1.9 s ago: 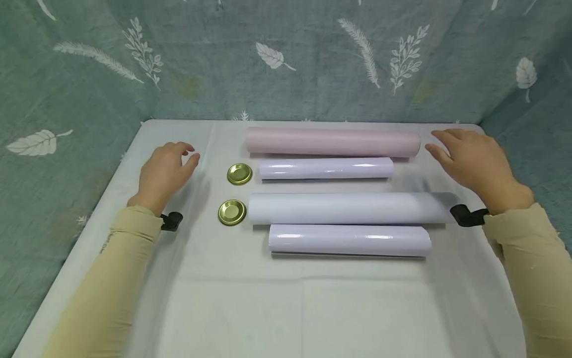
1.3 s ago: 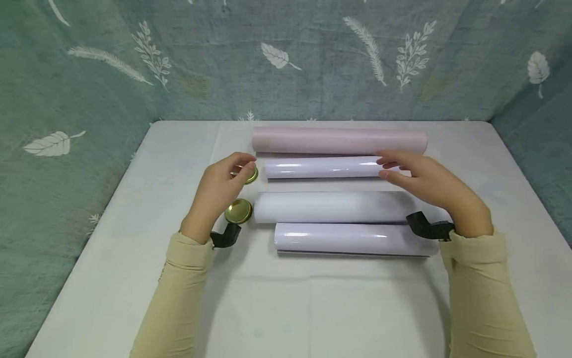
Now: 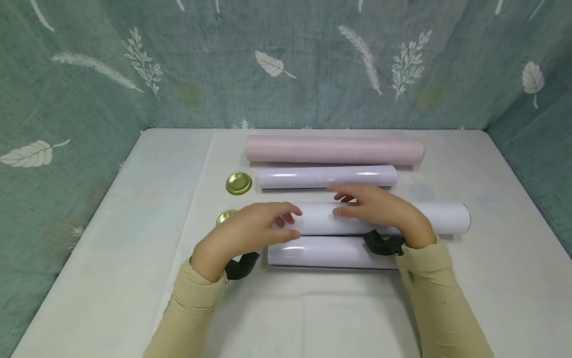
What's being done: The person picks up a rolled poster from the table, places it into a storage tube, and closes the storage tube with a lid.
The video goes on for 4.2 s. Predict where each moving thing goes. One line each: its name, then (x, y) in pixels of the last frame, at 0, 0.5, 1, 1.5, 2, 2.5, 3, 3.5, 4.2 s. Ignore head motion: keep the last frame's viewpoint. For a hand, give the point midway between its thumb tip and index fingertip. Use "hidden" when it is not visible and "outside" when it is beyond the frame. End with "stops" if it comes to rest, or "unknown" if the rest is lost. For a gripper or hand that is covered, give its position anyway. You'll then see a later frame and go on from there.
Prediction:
glossy lavender rolled poster: (349, 252) (344, 252) (342, 247) (335, 240) (322, 235) (299, 224) (280, 218) (255, 205) (243, 208)
white storage tube: (358, 219) (357, 215) (361, 210) (376, 209) (375, 209) (368, 207) (367, 205) stops
left hand: (288, 227) (295, 249) (288, 244) (279, 232) (259, 215) (233, 187) (217, 173) (189, 165) (174, 163)
right hand: (319, 202) (315, 208) (320, 208) (334, 205) (334, 206) (327, 204) (323, 205) (313, 199) (315, 199)

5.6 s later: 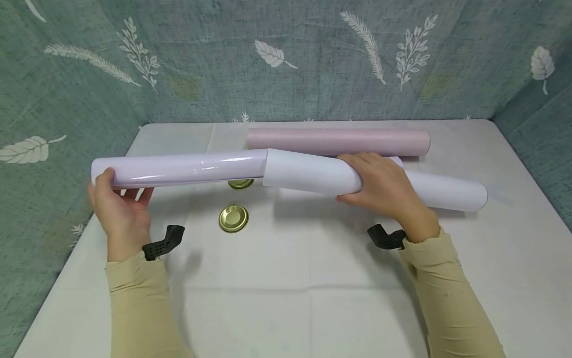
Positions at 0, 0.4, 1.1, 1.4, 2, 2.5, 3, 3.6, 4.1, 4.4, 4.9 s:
glossy lavender rolled poster: (181, 169) (174, 161) (179, 161) (186, 162) (192, 165) (193, 169) (191, 173) (195, 182) (206, 189) (209, 192) (213, 192)
white storage tube: (376, 181) (377, 179) (382, 178) (384, 178) (383, 177) (378, 177) (371, 180) (369, 187) (368, 198) stops
left hand: (97, 167) (85, 170) (96, 169) (104, 168) (112, 167) (118, 166) (118, 163) (110, 163) (123, 164) (129, 166) (130, 168)
right hand: (326, 181) (328, 178) (331, 175) (332, 173) (332, 173) (327, 175) (323, 181) (318, 190) (313, 199) stops

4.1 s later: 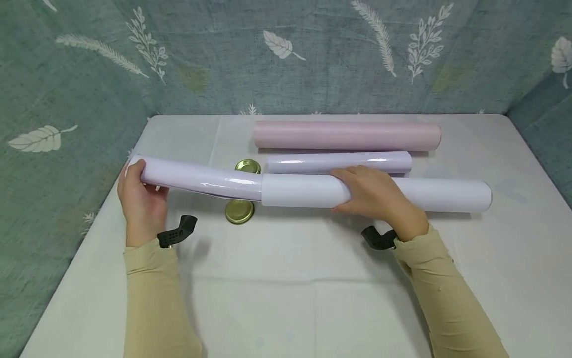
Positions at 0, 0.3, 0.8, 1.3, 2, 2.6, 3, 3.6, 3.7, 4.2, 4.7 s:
glossy lavender rolled poster: (213, 182) (216, 184) (220, 185) (226, 186) (231, 186) (236, 186) (239, 187) (246, 189) (247, 189) (253, 189) (259, 190)
left hand: (132, 156) (138, 157) (139, 159) (141, 161) (147, 163) (151, 164) (156, 165) (163, 166) (164, 167) (172, 168) (176, 171)

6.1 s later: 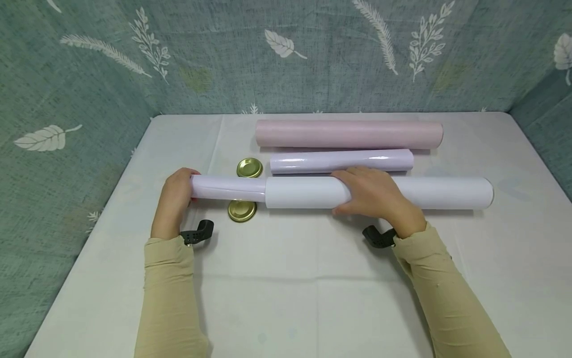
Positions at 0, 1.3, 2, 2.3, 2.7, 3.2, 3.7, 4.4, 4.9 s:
glossy lavender rolled poster: (259, 190) (236, 189) (238, 189) (240, 189) (242, 189) (243, 190) stops
left hand: (183, 171) (202, 174) (212, 176) (213, 175) (216, 176) (218, 176) (219, 176) (221, 177) (225, 177)

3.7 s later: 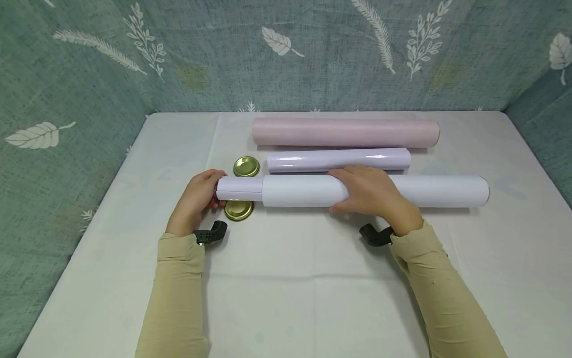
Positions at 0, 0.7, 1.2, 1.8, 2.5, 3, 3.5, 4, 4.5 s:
glossy lavender rolled poster: (240, 189) (241, 189) (244, 189) (245, 190) (246, 190) (248, 190) (251, 191) stops
left hand: (216, 175) (218, 176) (222, 176) (225, 175) (226, 176) (227, 174) (231, 177) (233, 179) (237, 180)

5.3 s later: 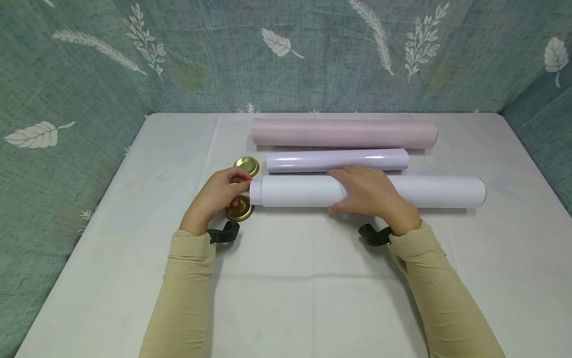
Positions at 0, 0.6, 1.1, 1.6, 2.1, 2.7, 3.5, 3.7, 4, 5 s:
left hand: (240, 182) (243, 182) (247, 181) (254, 183) (252, 183) (245, 181) (241, 182) (240, 182) (240, 183) (236, 198)

